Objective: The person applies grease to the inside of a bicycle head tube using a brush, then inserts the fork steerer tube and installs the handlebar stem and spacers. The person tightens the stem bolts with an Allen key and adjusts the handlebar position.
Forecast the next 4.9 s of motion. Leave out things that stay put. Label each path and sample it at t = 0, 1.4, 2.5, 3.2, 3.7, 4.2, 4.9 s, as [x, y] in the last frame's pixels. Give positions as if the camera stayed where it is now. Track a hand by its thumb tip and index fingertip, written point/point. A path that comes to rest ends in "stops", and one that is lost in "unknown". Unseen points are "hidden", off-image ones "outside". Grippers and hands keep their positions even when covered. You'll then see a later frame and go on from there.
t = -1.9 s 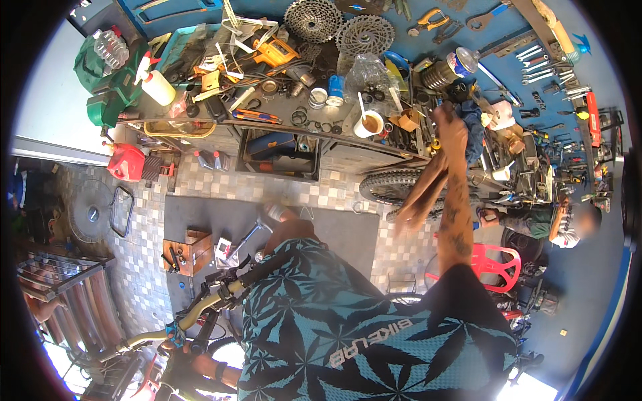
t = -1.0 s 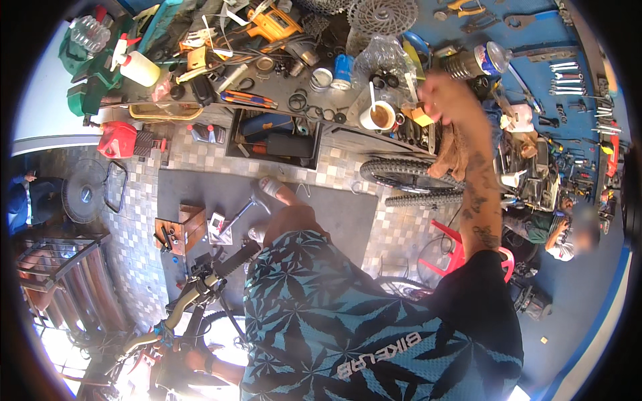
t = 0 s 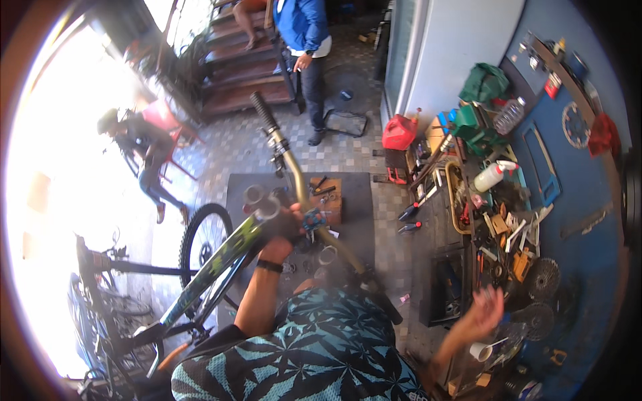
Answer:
green camouflage bicycle frame with fork: [213, 271] [239, 273] [242, 282] [218, 248] [212, 216] [210, 209] [209, 208]
gold handlebar with blue stem: [309, 215] [315, 212] [308, 205] [303, 209] [277, 202] stops
silver headset bearing: hidden [275, 208] [318, 218] hidden hidden hidden hidden
thin black headset ring: hidden hidden hidden hidden hidden [492, 349] [543, 351]
left hand: [276, 206]/[295, 206] [282, 200]/[306, 202] [285, 206]/[311, 203] [275, 205]/[288, 196] [258, 202]/[266, 196] stops
right hand: [481, 304]/[492, 296] [289, 210]/[278, 194] [296, 237]/[276, 223] [444, 300]/[450, 298] [507, 349]/[510, 349] [485, 352]/[497, 348] [546, 358]/[548, 340]

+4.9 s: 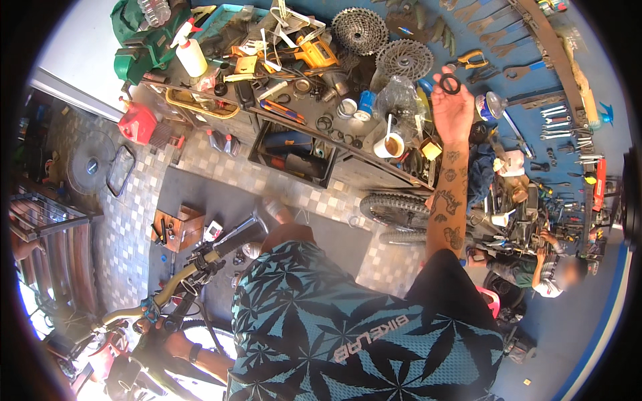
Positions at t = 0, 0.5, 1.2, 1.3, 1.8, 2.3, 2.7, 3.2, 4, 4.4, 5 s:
green camouflage bicycle frame with fork: [159, 373] [197, 383] [189, 387] [174, 377] [162, 375] [189, 388] [205, 391] [200, 381] [205, 373] [204, 377] [205, 381]
gold handlebar with blue stem: [150, 309] [159, 298] [155, 298] [171, 284] [150, 306] [155, 308] [158, 301] [146, 308] [104, 314] [109, 317] [150, 305]
silver headset bearing: hidden hidden hidden hidden hidden hidden [153, 336] [154, 330] [155, 320] hidden hidden
thin black headset ring: [450, 84] [159, 244] hidden hidden hidden hidden hidden hidden hidden hidden hidden
black headset top cover: hidden hidden hidden hidden [394, 117] [300, 167] [146, 270] [130, 359] [121, 366] [132, 360] [144, 341]
left hand: [153, 332]/[151, 323] [156, 324]/[152, 314] [158, 327]/[156, 319] [157, 325]/[155, 317] [155, 328]/[153, 321] [183, 325]/[181, 325] [152, 328]/[149, 313] [144, 323]/[142, 305] [151, 322]/[144, 308] [146, 325]/[139, 312] [148, 330]/[140, 315]
right hand: [463, 87]/[441, 70] [169, 251]/[153, 233] [127, 392]/[112, 382] [110, 366]/[105, 353] [394, 121]/[400, 116] [406, 111]/[410, 101] [150, 286]/[136, 261] [137, 371]/[122, 367] [126, 384]/[116, 382] [141, 380]/[121, 381] [149, 356]/[119, 336]

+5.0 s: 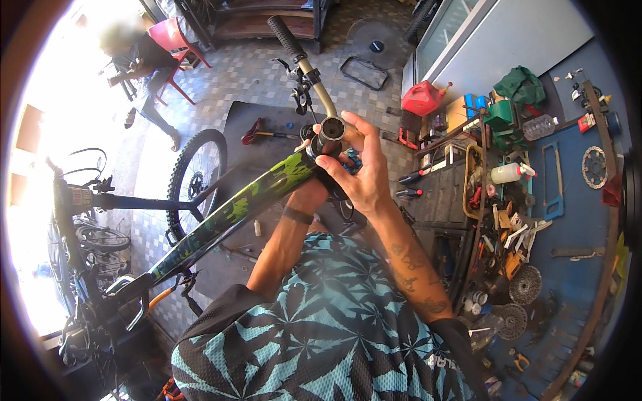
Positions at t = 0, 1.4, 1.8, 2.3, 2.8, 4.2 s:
green camouflage bicycle frame with fork: [233, 211] [229, 164] [228, 167] [229, 160] [224, 156] [214, 204]
gold handlebar with blue stem: [348, 156] [322, 151] [320, 150] [318, 145] [315, 145] [329, 159]
black headset top cover: [323, 146] hidden hidden hidden hidden [265, 137]
black headset spacer: hidden hidden hidden [463, 293] [471, 282] [469, 291]
left hand: [306, 141]/[330, 136] [288, 135]/[308, 134] [289, 135]/[308, 133] [289, 134]/[307, 132] [285, 133]/[302, 131] [298, 147]/[310, 148]
right hand: [321, 159]/[346, 117] [462, 283]/[468, 280] [464, 286]/[464, 292] [465, 289]/[459, 295] [473, 280]/[468, 283] [467, 290]/[471, 288]

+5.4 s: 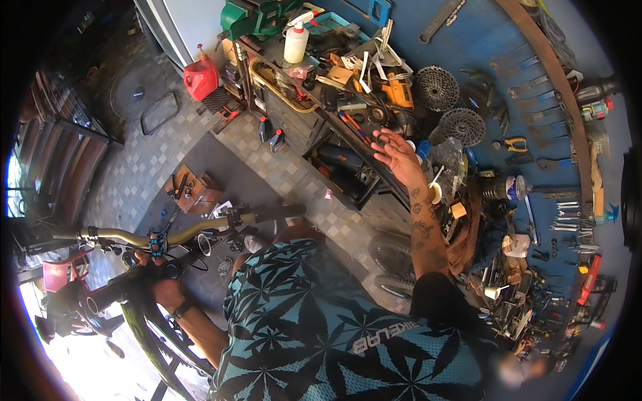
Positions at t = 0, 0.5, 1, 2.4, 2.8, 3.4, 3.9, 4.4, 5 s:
green camouflage bicycle frame with fork: [150, 346] [154, 345] [148, 344] [147, 314] hidden hidden hidden [153, 322] [145, 324]
gold handlebar with blue stem: [157, 242] [163, 242] [160, 248] [182, 285] [184, 292] [190, 286] [189, 282] [176, 257] [165, 261]
black headset spacer: [379, 141] [338, 155] [390, 150] hidden hidden hidden hidden hidden hidden
left hand: [135, 267]/[138, 252] [138, 272]/[140, 257] [135, 276]/[139, 262] [151, 316]/[152, 299] [150, 319]/[150, 300] [150, 321]/[151, 301] [150, 319]/[152, 299] [153, 304]/[163, 286] [140, 293]/[145, 279]
right hand: [387, 146]/[383, 130] [343, 164]/[336, 147] [382, 153]/[390, 143] [199, 190]/[193, 190] [199, 189]/[191, 188] [195, 199]/[193, 194] [193, 198]/[191, 194] [192, 187]/[196, 184] [304, 119]/[305, 131]

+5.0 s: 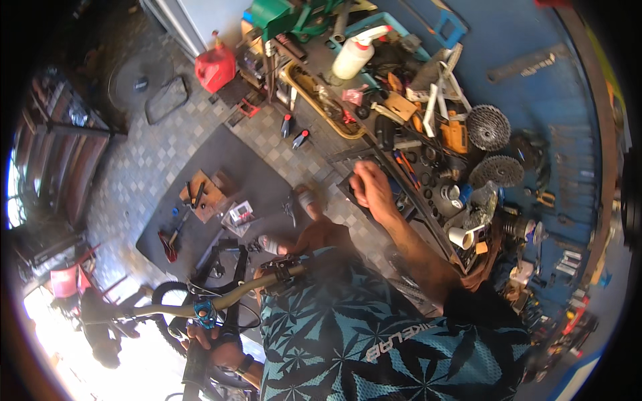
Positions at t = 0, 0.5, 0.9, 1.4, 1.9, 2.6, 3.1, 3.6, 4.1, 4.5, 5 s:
green camouflage bicycle frame with fork: [201, 376] [186, 367] [220, 389] [224, 381] [226, 376] [225, 377] [224, 382] [217, 398] stops
gold handlebar with blue stem: [206, 309] [197, 305] [212, 289] [138, 294] [209, 302] [214, 307] [163, 300] [164, 298] [202, 299] stops
dark headset spacer ring: hidden [396, 221] [339, 280] [182, 392] [183, 387] [183, 371] [186, 363] hidden hidden hidden hidden
left hand: [186, 344]/[190, 333] [182, 332]/[184, 327] [192, 324]/[195, 310] [181, 320]/[186, 304] [180, 322]/[188, 306] [180, 323]/[183, 307] [180, 327]/[183, 314] [178, 325]/[185, 314] [176, 331]/[185, 324] [180, 337]/[187, 329] [179, 336]/[186, 329]
right hand: [361, 163]/[360, 177] [390, 224]/[396, 219] [333, 204]/[337, 193] outside/[171, 398] outside/[174, 393] [209, 397]/[166, 371] [206, 376]/[180, 366] [194, 396]/[167, 385] outside/[171, 385] [189, 382]/[180, 368] [186, 384]/[170, 365]

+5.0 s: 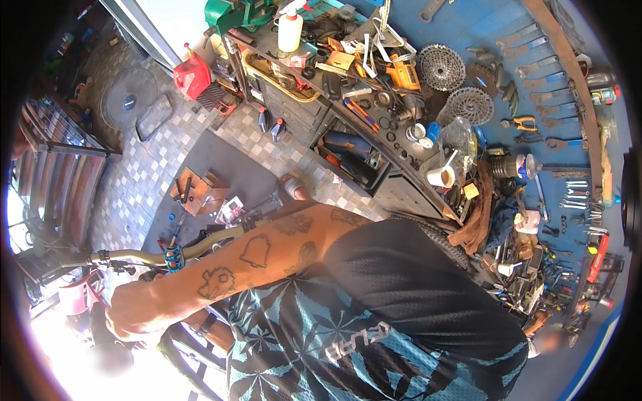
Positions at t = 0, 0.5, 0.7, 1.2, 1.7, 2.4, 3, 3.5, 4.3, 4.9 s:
green camouflage bicycle frame with fork: [183, 368] [174, 359] [172, 357] [170, 360] [175, 359] [176, 359] [175, 359] [177, 361] stops
gold handlebar with blue stem: [174, 258] [149, 258] [173, 259] stops
dark headset spacer ring: hidden hidden [162, 201] [399, 116] hidden hidden hidden hidden hidden hidden
tall black headset spacer: hidden hidden hidden hidden hidden [395, 140] [394, 140] [370, 121] [342, 129] [386, 125]
right hand: [148, 340]/[133, 316] [96, 333]/[98, 328] [160, 169]/[152, 208] [389, 119]/[395, 123] [392, 140]/[396, 137] [395, 146]/[400, 132] [395, 147]/[394, 134] [368, 131]/[366, 116] [340, 142]/[336, 124] [380, 130]/[391, 123]

